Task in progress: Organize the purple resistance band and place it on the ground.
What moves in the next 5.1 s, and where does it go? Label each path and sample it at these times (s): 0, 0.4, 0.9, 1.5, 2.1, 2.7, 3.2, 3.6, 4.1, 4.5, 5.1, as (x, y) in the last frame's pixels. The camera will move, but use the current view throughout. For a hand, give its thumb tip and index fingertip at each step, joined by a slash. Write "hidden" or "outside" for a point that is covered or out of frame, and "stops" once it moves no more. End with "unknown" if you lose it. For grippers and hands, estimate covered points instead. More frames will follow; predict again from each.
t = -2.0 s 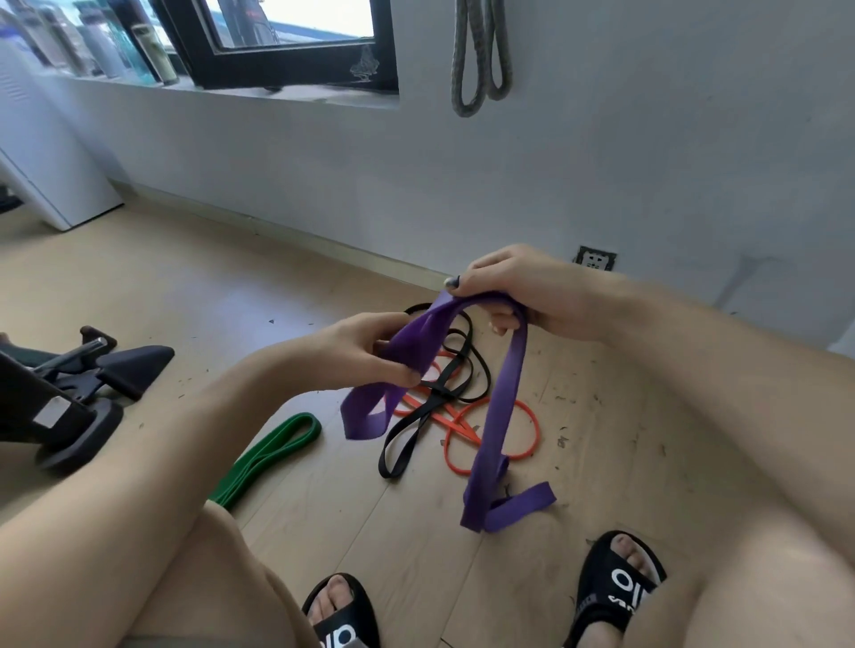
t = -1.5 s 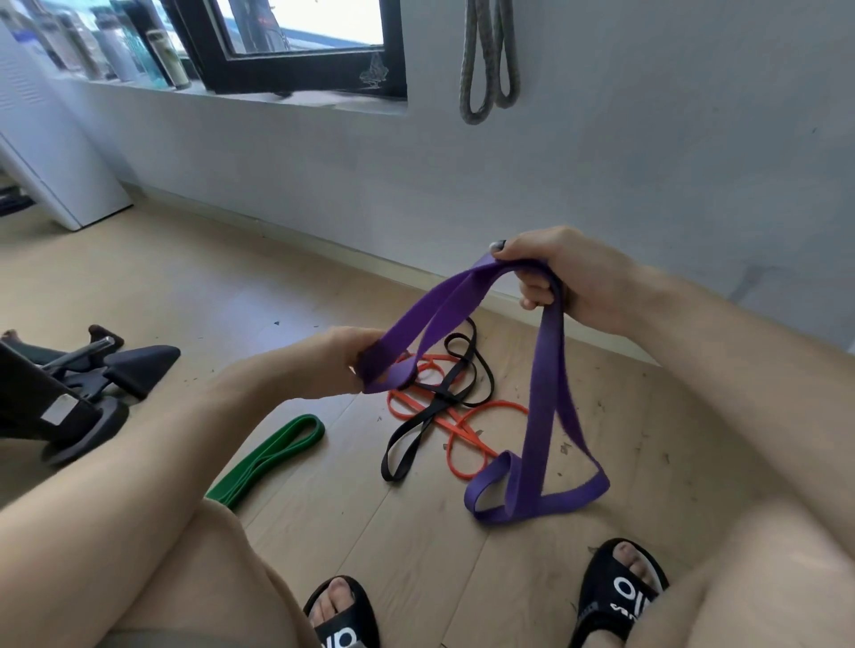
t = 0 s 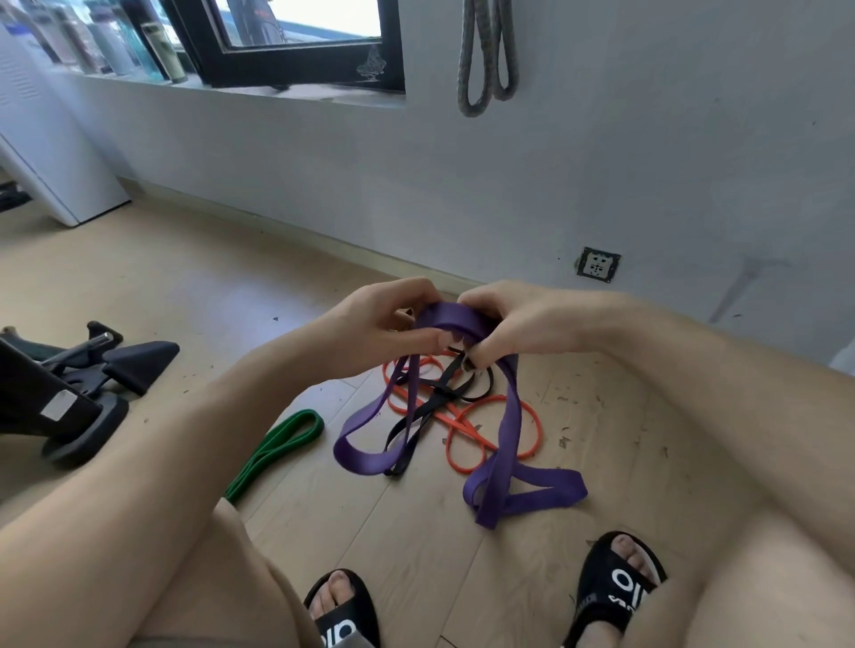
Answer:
purple resistance band: (457, 318) (439, 313) (441, 320) (451, 309) (442, 310) (440, 319) (430, 305) (434, 314) (432, 306) (431, 310) (442, 318)
left hand: (451, 340)/(436, 323) (400, 312)/(395, 308) (427, 367)/(420, 340) (433, 325)/(432, 312) (434, 365)/(423, 336) (394, 349)/(390, 342) (417, 338)/(412, 326) (408, 362)/(405, 346) (435, 348)/(425, 335) (413, 337)/(412, 326) (431, 338)/(417, 331)
right hand: (471, 367)/(460, 343) (473, 363)/(463, 342) (457, 329)/(429, 300) (479, 357)/(463, 322) (450, 335)/(429, 294) (473, 349)/(468, 322) (452, 341)/(437, 299) (453, 338)/(441, 304) (438, 326)/(426, 282) (459, 345)/(450, 326) (414, 292)/(425, 299)

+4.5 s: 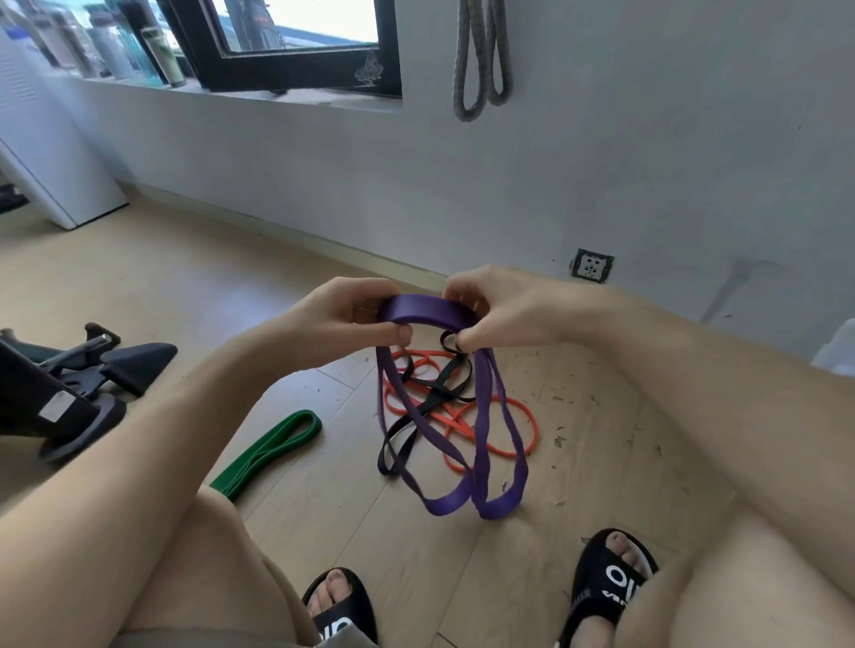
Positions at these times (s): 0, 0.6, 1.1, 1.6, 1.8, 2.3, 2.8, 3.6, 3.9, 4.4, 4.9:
purple resistance band: (426, 309) (437, 316) (435, 318) (438, 290) (418, 320) (475, 334) (460, 328) (443, 338) (427, 331) (340, 339) (199, 407)
left hand: (409, 335)/(408, 324) (426, 335)/(413, 329) (439, 333)/(429, 328) (462, 359)/(461, 311) (465, 366)/(456, 321) (469, 365)/(468, 329) (486, 364)/(473, 341) (466, 369)/(463, 323) (445, 355)/(446, 332) (364, 350)/(355, 359) (225, 418)/(205, 426)
right hand: (454, 343)/(445, 325) (410, 291)/(421, 298) (411, 292)/(427, 319) (416, 271)/(420, 292) (424, 243)/(437, 267) (433, 228)/(452, 252) (423, 227)/(444, 254) (458, 200)/(463, 208) (468, 197)/(469, 207) (406, 332)/(408, 253) (257, 435)/(236, 383)

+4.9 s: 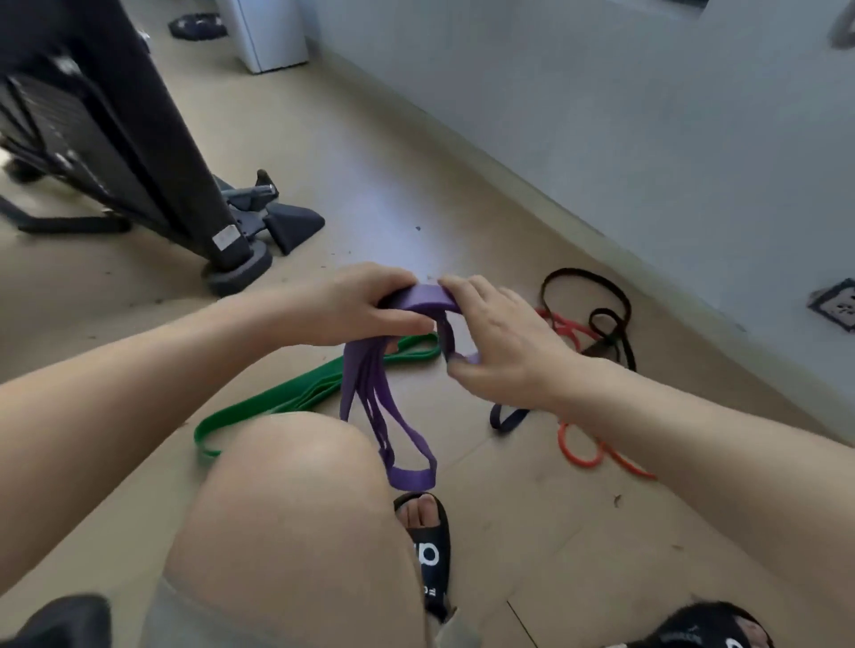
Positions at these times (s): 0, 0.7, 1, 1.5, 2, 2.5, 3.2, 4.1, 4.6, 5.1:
purple resistance band: (407, 299) (321, 371) (338, 382) (342, 413) (356, 411) (353, 413) (350, 419) (351, 413) (359, 403) (357, 408)
left hand: (441, 325)/(406, 322) (302, 429)/(308, 401) (290, 454)/(297, 430) (276, 480)/(279, 468) (318, 489)/(276, 474) (270, 488)/(263, 483) (263, 537)/(250, 486) (276, 531)/(254, 478) (319, 463)/(314, 434) (402, 414)/(400, 393)
right hand: (453, 353)/(442, 287) (380, 353)/(383, 354) (407, 357)/(412, 359) (411, 389)/(411, 390) (422, 381)/(411, 374) (418, 392)/(412, 380) (432, 386)/(420, 375) (427, 381)/(414, 372) (420, 389)/(398, 366) (498, 380)/(491, 364)

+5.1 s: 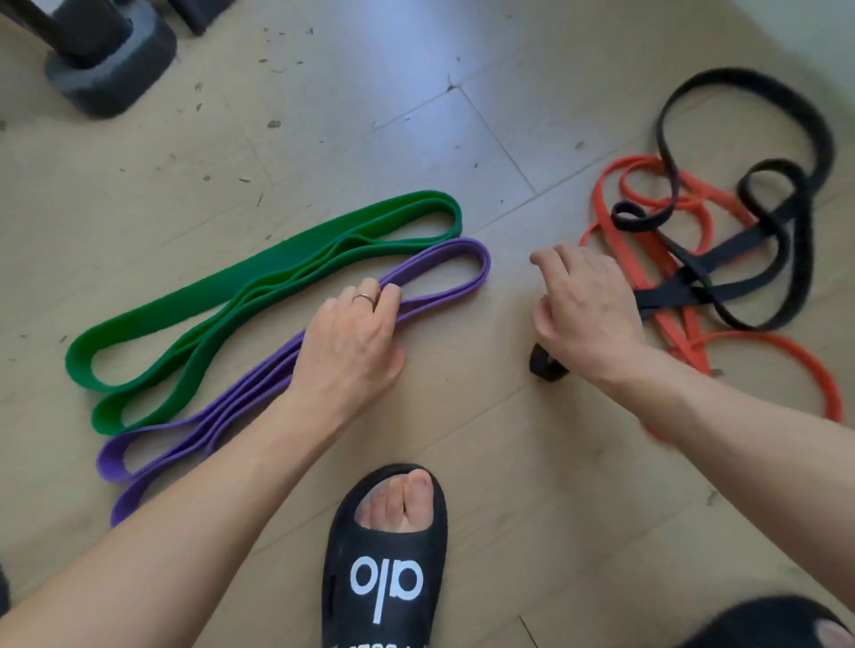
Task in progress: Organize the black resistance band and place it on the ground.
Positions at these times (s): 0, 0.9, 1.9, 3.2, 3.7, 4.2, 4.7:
purple resistance band: (287, 363) outside stops
black resistance band: (708, 267) (844, 222) hidden hidden hidden hidden hidden
left hand: (383, 351)/(379, 317) (851, 357)/(848, 306) unknown
right hand: (554, 303)/(545, 269) outside unknown

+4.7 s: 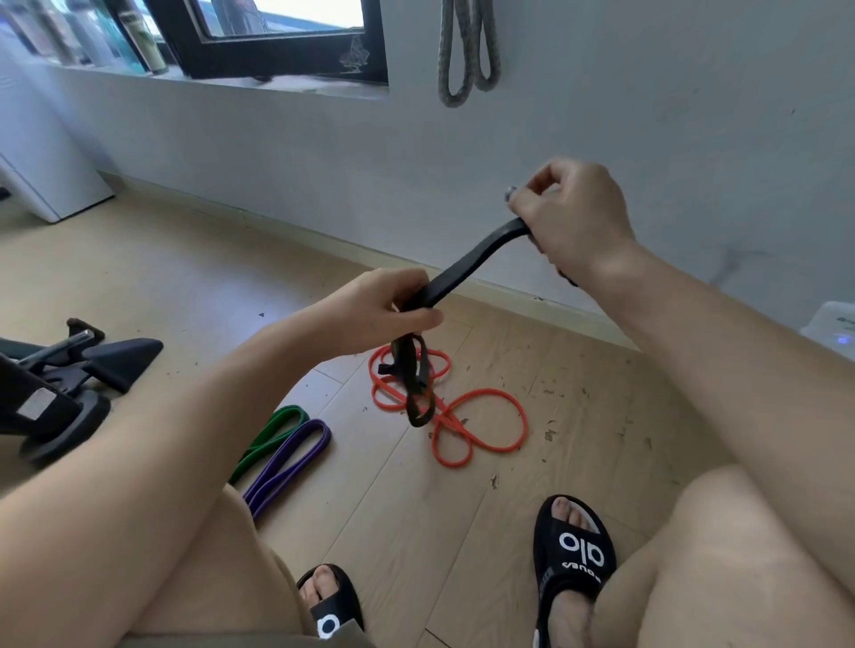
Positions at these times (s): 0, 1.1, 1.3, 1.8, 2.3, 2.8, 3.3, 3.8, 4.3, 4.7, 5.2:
black resistance band: (425, 299) (438, 297) (450, 297) (450, 265) (448, 254) (451, 269) (416, 280) (457, 264) (444, 275) (449, 259) (444, 274)
left hand: (441, 314)/(421, 316) (442, 325)/(431, 323) (438, 322)/(437, 319) (479, 305)/(471, 290) (442, 286)/(440, 300) (433, 280)/(414, 296) (446, 293)/(449, 289) (421, 323)/(427, 318) (448, 291)/(451, 295) (424, 323)/(415, 325) (441, 291)/(425, 300)
right hand: (511, 185)/(519, 204) (484, 180)/(494, 205) (509, 183)/(512, 214) (461, 180)/(465, 214) (477, 169)/(483, 203) (509, 265)/(513, 295) (415, 249)/(418, 260) (493, 198)/(500, 206) (446, 229)/(432, 289) (449, 201)/(465, 215) (435, 215)/(437, 283)

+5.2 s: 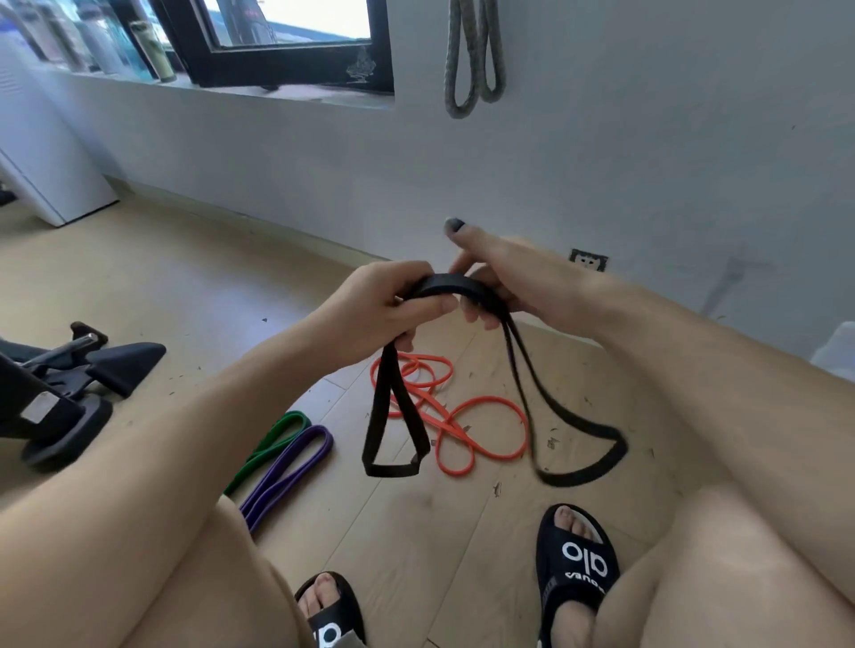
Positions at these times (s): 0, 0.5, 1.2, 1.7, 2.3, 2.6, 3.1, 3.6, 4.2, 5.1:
black resistance band: (452, 283) (431, 300) (427, 304) (410, 314) (461, 326) (440, 295) (513, 355) (496, 380) (526, 348) (549, 342)
left hand: (449, 300)/(432, 308) (407, 339)/(379, 343) (400, 341)/(382, 342) (427, 332)/(413, 322) (423, 323)/(407, 329) (399, 341)/(375, 344) (416, 349)/(389, 347) (441, 356)/(428, 360) (418, 377)/(414, 328) (377, 327)/(376, 321)
right hand: (444, 226)/(445, 292) (444, 258)/(464, 286) (456, 283)/(502, 302) (405, 295)/(437, 325) (403, 295)/(421, 331) (447, 288)/(490, 304) (432, 305)/(469, 322) (415, 329)/(438, 355) (459, 274)/(474, 295) (490, 265)/(500, 283)

